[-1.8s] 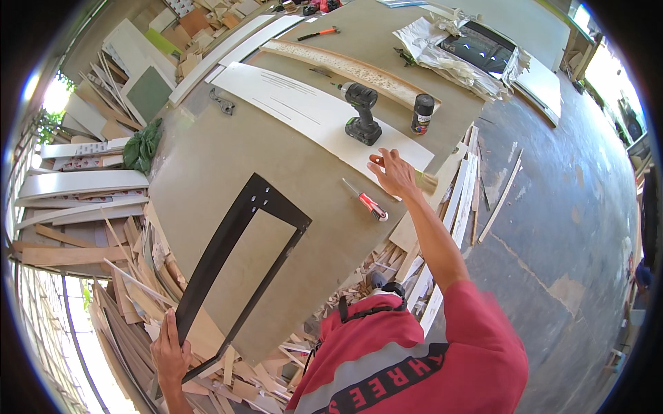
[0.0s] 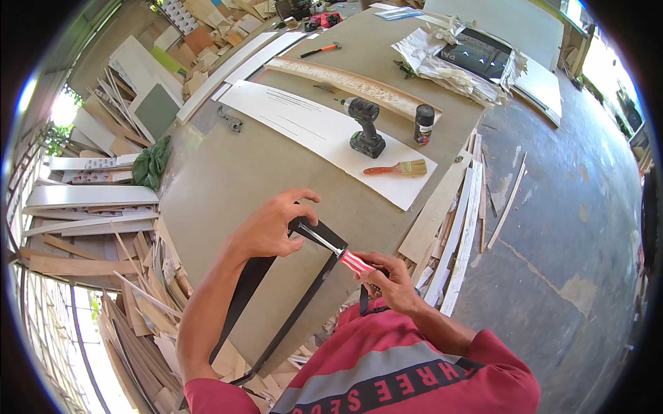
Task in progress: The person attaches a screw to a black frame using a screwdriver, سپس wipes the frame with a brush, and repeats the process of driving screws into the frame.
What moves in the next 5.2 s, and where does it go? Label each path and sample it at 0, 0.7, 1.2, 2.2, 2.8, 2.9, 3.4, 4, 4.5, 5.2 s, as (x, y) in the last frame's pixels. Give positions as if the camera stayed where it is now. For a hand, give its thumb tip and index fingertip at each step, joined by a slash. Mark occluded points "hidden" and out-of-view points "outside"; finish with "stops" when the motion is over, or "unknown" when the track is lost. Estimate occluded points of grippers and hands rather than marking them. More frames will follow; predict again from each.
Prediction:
red and white flag-pattern screwdriver: (348, 259) (345, 267) (349, 266) (358, 266) (355, 262) (356, 262) (362, 263) (364, 258) stops
black metal frame: (252, 277) (257, 282) (266, 278) (274, 282) (271, 281) (271, 282) (272, 285) (273, 281) stops
left hand: (299, 237)/(309, 224) (305, 238)/(312, 234) (317, 245)/(317, 241) (323, 238)/(319, 235) (320, 239)/(319, 232) (319, 239)/(318, 233) (319, 237)/(319, 235) (316, 231)/(317, 230) stops
right hand: (364, 273)/(352, 258) (362, 286)/(354, 257) (375, 267)/(350, 273) (380, 273)/(364, 272) (373, 281)/(371, 258) (371, 281)/(373, 256) (393, 268)/(384, 259) (396, 266)/(400, 255) (388, 270)/(405, 248) (387, 269)/(413, 240)

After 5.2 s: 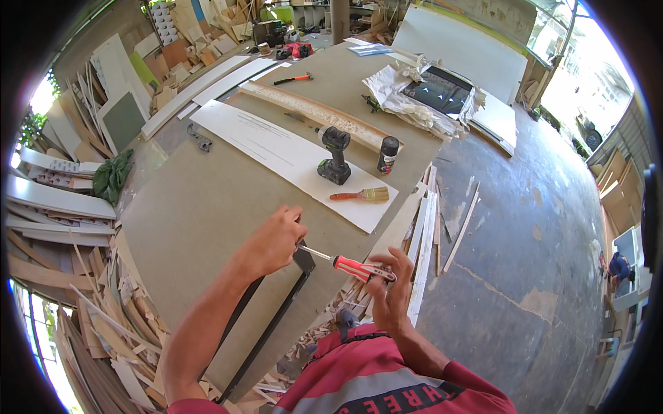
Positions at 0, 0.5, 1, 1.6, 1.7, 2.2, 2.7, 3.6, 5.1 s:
red and white flag-pattern screwdriver: (346, 264) (342, 267) (343, 270) (342, 265) (343, 265) (343, 266) (341, 264) (340, 233) (363, 221)
black metal frame: (247, 296) (246, 296) (247, 294) (247, 295) (247, 295) (247, 295) (247, 294) (252, 293) (263, 259)
left hand: (291, 245)/(294, 244) (287, 248)/(290, 243) (289, 248)/(291, 243) (287, 245)/(290, 243) (286, 245)/(290, 243) (286, 246)/(290, 243) (285, 246)/(289, 244) (297, 244)/(311, 229) (273, 281)/(252, 233)
right hand: (365, 280)/(389, 252) (357, 285)/(385, 257) (362, 280)/(389, 258) (366, 277)/(382, 255) (367, 274)/(387, 252) (363, 277)/(380, 255) (358, 278)/(367, 261) (315, 245)/(315, 240) (356, 230)/(362, 231)

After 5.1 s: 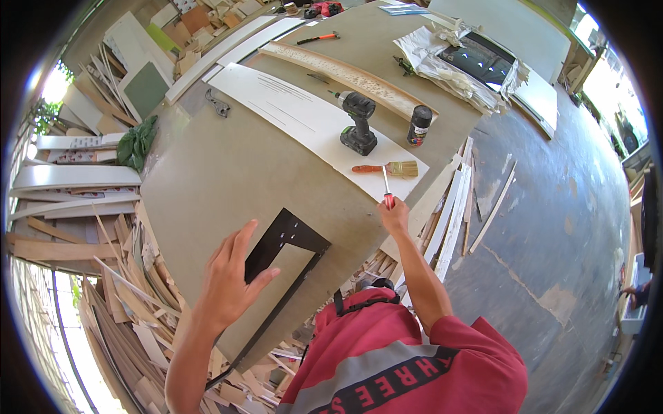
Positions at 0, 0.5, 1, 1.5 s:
red and white flag-pattern screwdriver: (388, 196) (387, 179) (343, 264) (338, 259)
black metal frame: (259, 257) (259, 257) (232, 283) (235, 281)
left hand: (274, 272)/(252, 221) (266, 282)/(235, 237) (284, 235)/(301, 211) (285, 227)/(297, 213)
right hand: (381, 205)/(386, 206) (383, 181)/(376, 178) (353, 281)/(344, 257) (344, 279)/(340, 254)

